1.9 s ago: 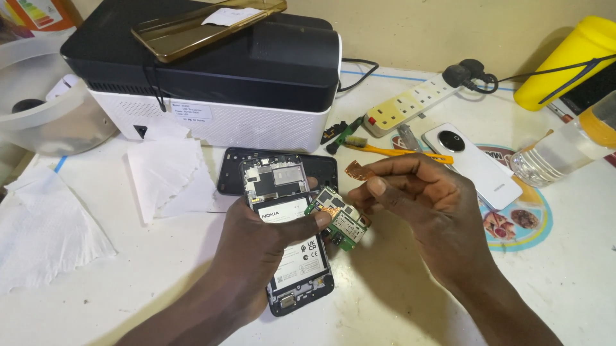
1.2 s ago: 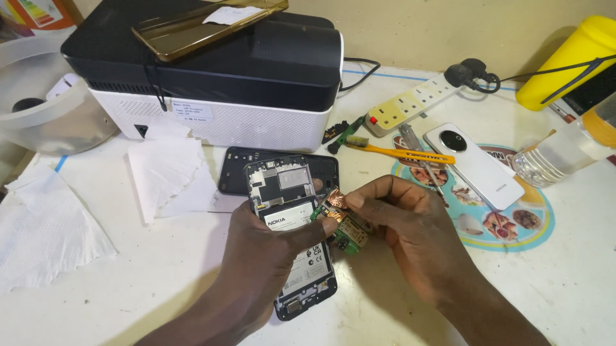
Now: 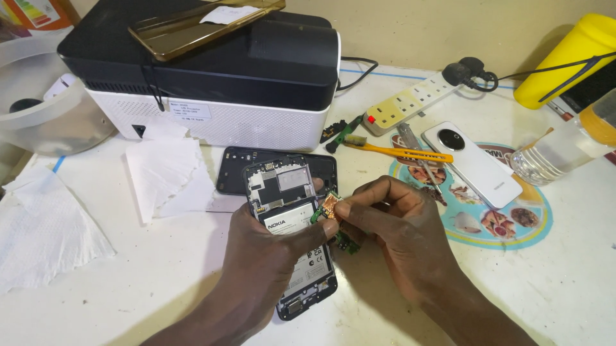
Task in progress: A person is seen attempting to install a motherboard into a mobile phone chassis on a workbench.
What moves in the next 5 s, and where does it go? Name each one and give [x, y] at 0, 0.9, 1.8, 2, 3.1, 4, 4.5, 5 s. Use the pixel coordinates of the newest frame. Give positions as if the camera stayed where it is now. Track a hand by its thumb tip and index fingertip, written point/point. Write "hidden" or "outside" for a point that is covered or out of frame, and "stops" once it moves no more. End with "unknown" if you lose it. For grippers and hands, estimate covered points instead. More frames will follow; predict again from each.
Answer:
Nokia phone chassis with battery: [292, 239] [293, 239] [275, 231] [278, 232] [280, 235] stops
larger copper foil piece: [331, 203] [333, 204] [328, 206] [331, 208] [329, 208] [332, 220] [327, 209] [333, 207]
small copper foil piece: [330, 214] [334, 218] [319, 219] [322, 221] [322, 221] [327, 231] [322, 223] [319, 220]
left hand: [338, 222]/[320, 183] [341, 225]/[324, 184] [319, 196]/[303, 175] [322, 197]/[305, 174] [320, 200]/[305, 179] [328, 206]/[315, 184] [320, 202]/[307, 182] [320, 200]/[306, 182]
right hand: [337, 205]/[350, 212] [344, 208]/[355, 199] [345, 209]/[339, 207] [346, 211]/[339, 207] [342, 206]/[345, 222] [338, 203]/[340, 224] [336, 203]/[352, 231] [372, 197]/[358, 171]

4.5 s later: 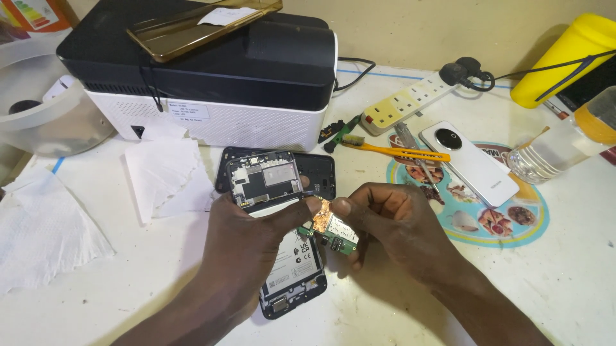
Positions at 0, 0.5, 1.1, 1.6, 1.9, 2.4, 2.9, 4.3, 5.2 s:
Nokia phone chassis with battery: [280, 235] [280, 237] [282, 237] [285, 238] [289, 242] [307, 260] [314, 267] [314, 270] [300, 247]
green phone motherboard: [330, 227] [331, 221] [328, 217] [355, 183] [372, 175] [377, 178] [346, 209] [332, 216] [359, 195]
larger copper foil piece: [325, 209] [331, 206] [324, 202] hidden hidden hidden hidden hidden [356, 187]
small copper foil piece: [321, 222] [318, 219] [317, 215] hidden hidden hidden hidden hidden [300, 192]
left hand: [318, 202]/[306, 181] [319, 199]/[304, 181] [320, 196]/[314, 176] [310, 182]/[318, 193] [325, 212]/[321, 194] [353, 253]/[358, 214] [359, 257]/[341, 206] [360, 257]/[339, 211] [321, 193]/[343, 207]
right hand: [334, 202]/[350, 230] [370, 196]/[356, 170] [357, 203]/[331, 202] [355, 196]/[360, 162] [376, 188]/[391, 159] [385, 188]/[388, 154] [347, 220]/[363, 207] [341, 223]/[335, 197] [376, 185]/[372, 183]

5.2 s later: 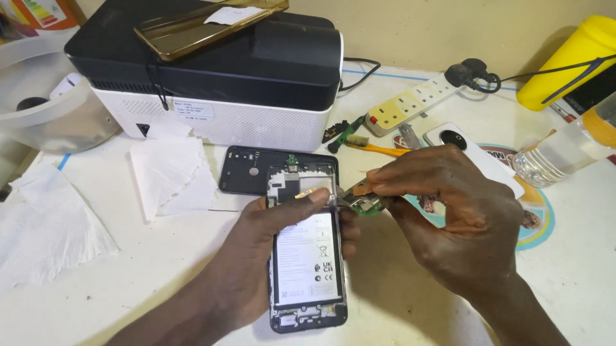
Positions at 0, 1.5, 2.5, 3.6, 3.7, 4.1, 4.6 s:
Nokia phone chassis with battery: [305, 248] [305, 254] [305, 258] [300, 264] [301, 265] [311, 285] [313, 292]
green phone motherboard: [366, 197] [372, 228] [372, 235] [375, 255] [375, 253] [387, 235] [372, 222]
larger copper foil piece: [362, 189] [381, 203] [381, 203] hidden hidden hidden hidden
small copper foil piece: [306, 193] [306, 206] [383, 184] hidden hidden hidden [374, 188]
left hand: [327, 194]/[349, 209] [354, 233]/[343, 212] [355, 234]/[341, 216] [332, 230]/[328, 219] [333, 231]/[313, 203] [343, 267]/[315, 209] [343, 264]/[321, 216]
right hand: [383, 188]/[379, 186] [416, 169]/[413, 152] [389, 191]/[398, 182] [364, 282]/[357, 225] [361, 267]/[349, 232] [374, 248]/[364, 208] [378, 228]/[373, 183]

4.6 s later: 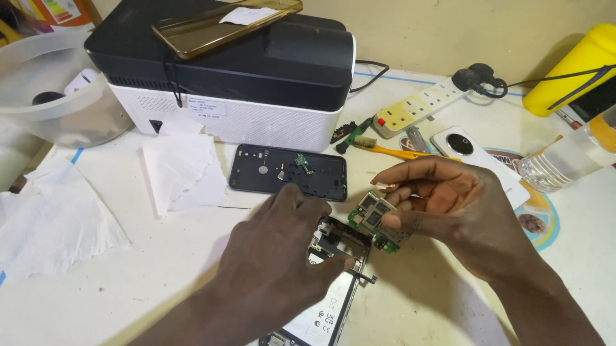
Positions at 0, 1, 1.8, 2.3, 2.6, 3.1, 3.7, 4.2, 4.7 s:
green phone motherboard: [379, 220] [356, 217] [354, 213] [347, 209] [345, 210] [350, 211] [351, 217] stops
small copper foil piece: [381, 186] [348, 194] [349, 193] [341, 195] [340, 196] [343, 199] stops
left hand: [350, 261]/[327, 214] [347, 223]/[349, 188] [349, 226]/[349, 183] [341, 202]/[350, 185] [338, 199]/[347, 186] [339, 199]/[348, 184] [343, 200]/[353, 189] [336, 202]/[354, 184] [345, 206]/[354, 191]
right hand: [385, 226]/[381, 182] [368, 200]/[360, 199] [367, 195]/[364, 191] [356, 201]/[349, 197] [356, 205]/[346, 200] [356, 211]/[351, 199] [356, 210]/[352, 197] [352, 210]/[349, 195] [352, 215]/[349, 200]

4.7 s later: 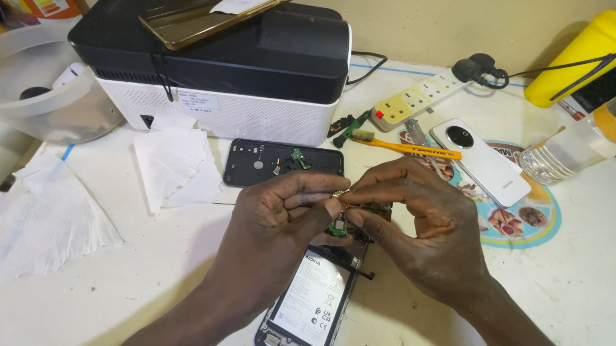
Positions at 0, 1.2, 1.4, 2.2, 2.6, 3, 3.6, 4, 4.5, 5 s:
green phone motherboard: [349, 215] [348, 227] [349, 227] [350, 227] [349, 225] [349, 225] [350, 229] [356, 225] [382, 200] [381, 201]
small copper foil piece: [339, 198] [346, 217] [344, 214] [350, 214] [348, 213] [346, 212] [347, 211] [352, 211] [378, 188] [377, 189]
left hand: [342, 202]/[352, 187] [339, 207]/[350, 192] [339, 200]/[337, 195] [346, 214]/[342, 194] [344, 211]/[342, 191] [345, 208]/[342, 192] [350, 221]/[343, 194] [350, 212]/[348, 191] [300, 153]/[333, 164] [304, 197]/[318, 157]
right hand: [349, 211]/[346, 196] [352, 217]/[357, 217] [351, 216]/[355, 211] [360, 210]/[354, 202] [357, 216]/[354, 207] [358, 219]/[354, 210] [364, 229]/[355, 215] [359, 212]/[371, 178] [392, 187]/[398, 156] [392, 187]/[397, 158]

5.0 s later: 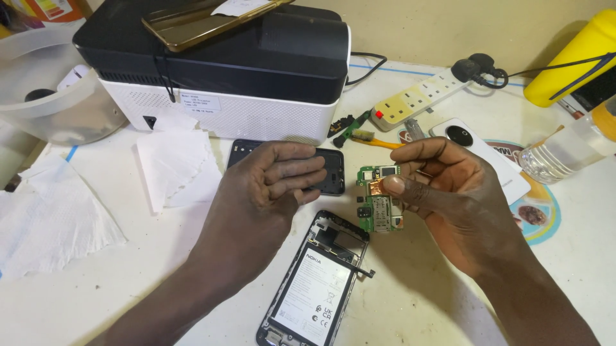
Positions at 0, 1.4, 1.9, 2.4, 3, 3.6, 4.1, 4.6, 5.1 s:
green phone motherboard: [380, 199] [346, 223] [343, 225] [348, 224] [346, 222] [334, 204] [339, 210] [330, 188] [395, 158]
small copper foil piece: [376, 187] [345, 210] [345, 211] [346, 213] [346, 210] [334, 192] [337, 198] [326, 177] hidden
left hand: [303, 195]/[318, 155] [347, 212]/[347, 191] [342, 213]/[345, 190] [345, 226]/[347, 195] [342, 227]/[344, 195] [334, 200]/[327, 175] [338, 209]/[333, 182] [318, 180]/[314, 162] [368, 279]/[313, 234]
right hand: [391, 185]/[396, 157] [349, 211]/[350, 185] [362, 190]/[348, 187] [346, 206]/[351, 189] [362, 189]/[348, 185] [354, 202]/[353, 183] [351, 202]/[361, 185] [357, 199]/[357, 192] [416, 163]/[430, 149]

